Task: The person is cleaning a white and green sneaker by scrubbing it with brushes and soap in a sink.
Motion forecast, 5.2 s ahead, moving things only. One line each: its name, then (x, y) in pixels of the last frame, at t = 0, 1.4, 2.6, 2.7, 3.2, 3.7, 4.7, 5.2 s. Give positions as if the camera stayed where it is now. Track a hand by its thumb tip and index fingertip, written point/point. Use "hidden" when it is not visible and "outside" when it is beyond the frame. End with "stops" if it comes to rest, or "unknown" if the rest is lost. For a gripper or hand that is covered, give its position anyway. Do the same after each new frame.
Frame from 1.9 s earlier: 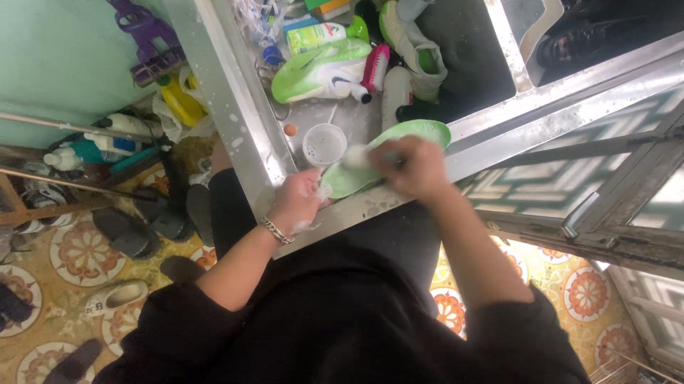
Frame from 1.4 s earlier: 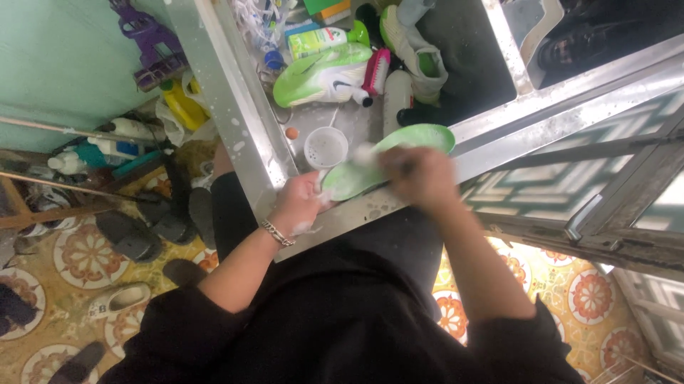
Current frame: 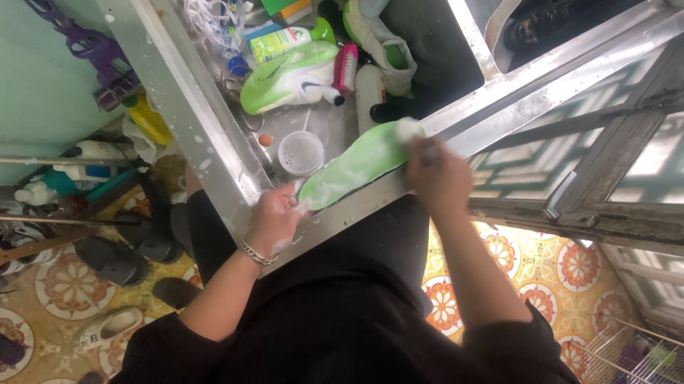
green insole: (358, 165) (364, 162) (327, 51) (326, 50) (318, 66) (317, 85) (311, 62) (304, 29)
small scrub brush with white bristles: (417, 140) (359, 174) hidden hidden hidden hidden hidden hidden
left hand: (316, 204)/(310, 188) (312, 203)/(307, 183) (269, 21)/outside outside outside (309, 9)/(306, 33) (285, 15)/(283, 27) (301, 22)/(285, 12)
right hand: (404, 153)/(413, 150) (369, 177)/(379, 173) (332, 41)/(367, 9) (330, 39)/(348, 16) (321, 40)/(320, 26) (304, 53)/(311, 40) (308, 37)/(307, 42) (311, 39)/(308, 27)

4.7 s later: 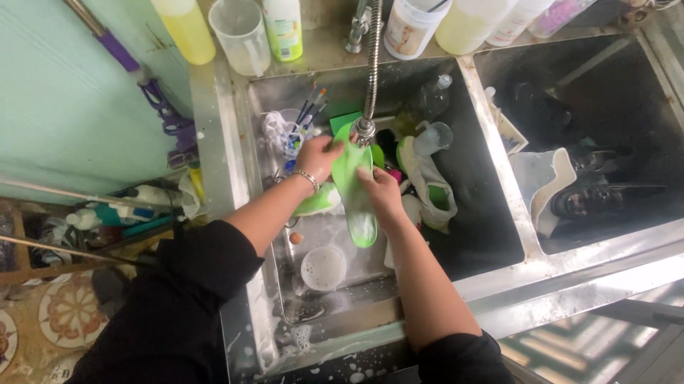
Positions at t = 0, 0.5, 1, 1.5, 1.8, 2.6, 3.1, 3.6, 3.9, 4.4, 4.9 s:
green insole: (356, 187) (357, 160) (392, 164) (371, 156) (355, 168) (381, 181) (383, 210) (383, 213) (366, 204) (371, 174) (353, 171)
white and green sneaker: (318, 198) (318, 198) (348, 192) (339, 181) (340, 190) (350, 180) (354, 173) (364, 164) (361, 162) (341, 123) (330, 130)
left hand: (345, 143)/(340, 149) (356, 156)/(345, 142) (329, 203)/(308, 168) (342, 186)/(311, 175) (342, 160)/(312, 172) (344, 147)/(334, 136) (347, 156)/(335, 137) (361, 150)/(346, 164) (362, 157)/(351, 158) (347, 130)/(323, 126) (331, 143)/(304, 134)
right hand: (358, 170)/(357, 171) (361, 171)/(361, 159) (395, 181)/(408, 147) (349, 221)/(371, 166) (365, 191)/(367, 188) (366, 187)/(372, 194) (366, 175)/(371, 187) (376, 158)/(370, 174) (374, 160)/(371, 158) (373, 183)/(388, 150) (353, 185)/(362, 157)

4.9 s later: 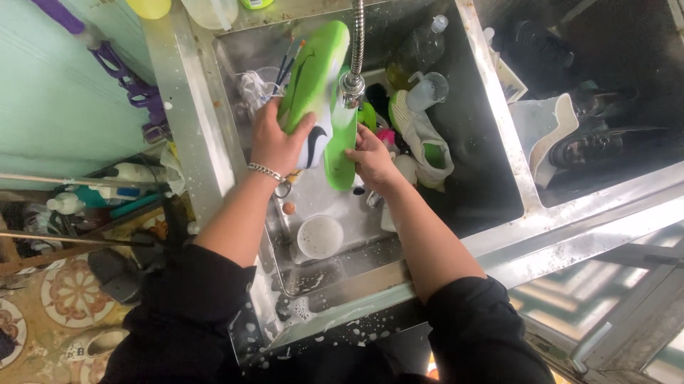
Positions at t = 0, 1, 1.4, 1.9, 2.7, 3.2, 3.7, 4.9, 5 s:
green insole: (342, 139) hidden hidden (372, 166) (376, 172) (378, 173) (379, 178) (361, 178) (367, 174)
white and green sneaker: (313, 96) (344, 150) (365, 140) (379, 102) (380, 108) (380, 111) (371, 119) (370, 128) (375, 121)
left hand: (315, 110)/(285, 102) (327, 138)/(332, 147) (355, 154)/(330, 166) (368, 115)/(352, 116) (359, 114)/(360, 115) (372, 110)/(357, 113) (381, 117)/(357, 135) (382, 116)/(360, 123) (374, 113)/(360, 124)
right hand: (343, 154)/(351, 121) (373, 114)/(339, 151) (352, 119)/(371, 145) (369, 103)/(361, 121) (369, 110)/(371, 137) (370, 102)/(375, 130) (371, 107)/(369, 131) (373, 116)/(361, 132) (371, 112)/(363, 127)

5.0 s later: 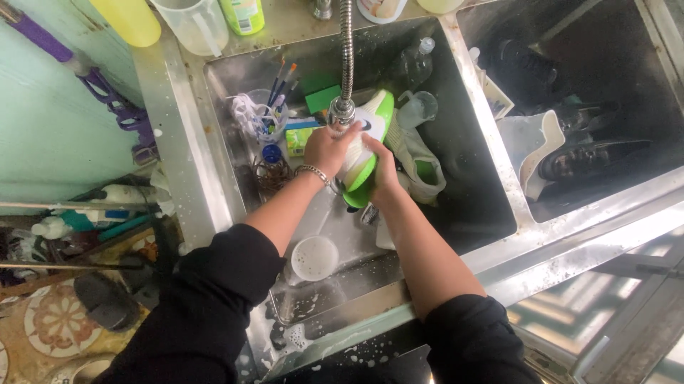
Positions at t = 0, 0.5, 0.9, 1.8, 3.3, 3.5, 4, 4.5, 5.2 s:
green insole: (359, 192) (441, 73) (449, 79) (386, 154) (414, 211) (414, 209) hidden hidden (365, 223)
white and green sneaker: (366, 139) (396, 78) (407, 82) (333, 174) (337, 180) (331, 168) (329, 184) (319, 168) (313, 167)
left hand: (364, 131)/(350, 141) (368, 130)/(362, 137) (361, 135)/(358, 137) (329, 162)/(323, 162) (361, 177)/(350, 180) (356, 171)/(346, 174) (357, 169)/(345, 176) (352, 171)/(342, 182) (330, 157)/(312, 153)
right hand: (361, 131)/(353, 145) (371, 135)/(412, 133) (381, 139)/(426, 131) (380, 161)/(405, 129) (360, 205)/(358, 200) (353, 207)/(365, 199) (362, 191)/(356, 182) (344, 189)/(350, 193) (337, 187)/(334, 173)

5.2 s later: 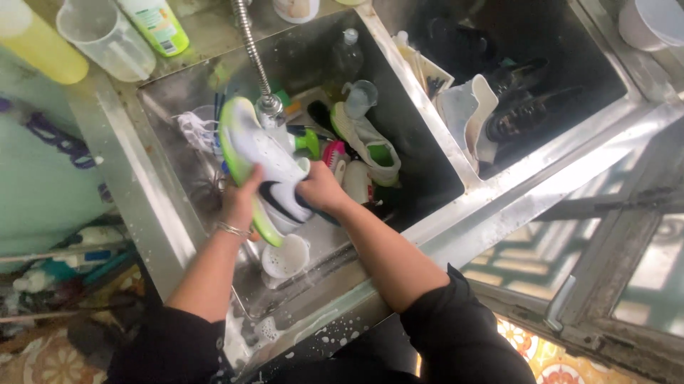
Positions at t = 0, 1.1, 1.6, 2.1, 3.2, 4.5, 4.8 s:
green insole: (326, 215) (310, 217) (310, 215) hidden (298, 208) hidden hidden
white and green sneaker: (262, 171) (262, 171) (252, 170) (263, 168) (286, 166) (314, 132) (320, 122)
left hand: (268, 156)/(258, 157) (230, 159)/(240, 148) (221, 171)/(238, 158) (233, 168)/(242, 160) (280, 146)/(268, 160) (286, 176)/(284, 173) (285, 153)/(275, 149)
right hand: (293, 186)/(287, 174) (285, 190)/(278, 184) (292, 207)/(281, 192) (278, 202)/(269, 182) (286, 171)/(291, 160) (310, 140)/(320, 133) (308, 126)/(323, 119)

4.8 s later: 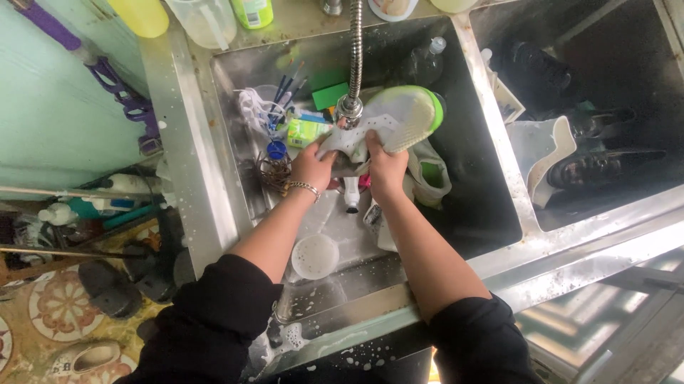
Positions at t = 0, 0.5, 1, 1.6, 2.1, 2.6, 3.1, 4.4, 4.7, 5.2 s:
white and green sneaker: (383, 128) (394, 131) (411, 132) (358, 173) (494, 210) (543, 283) hidden hidden hidden hidden
left hand: (339, 152)/(327, 145) (334, 152)/(323, 132) (343, 155)/(341, 159) (326, 151)/(327, 138) (351, 191)/(350, 173) (465, 310)/(475, 235) (462, 327)/(494, 261) (294, 104)/(344, 97) (285, 202)/(243, 177) (277, 215)/(192, 173)
right hand: (371, 130)/(384, 124) (382, 125)/(393, 125) (400, 137)/(409, 131) (364, 286)/(398, 191) (498, 267)/(487, 249) (505, 306)/(549, 308) (441, 261)/(450, 253) outside (395, 225)/(392, 219) (564, 154)/(572, 147)

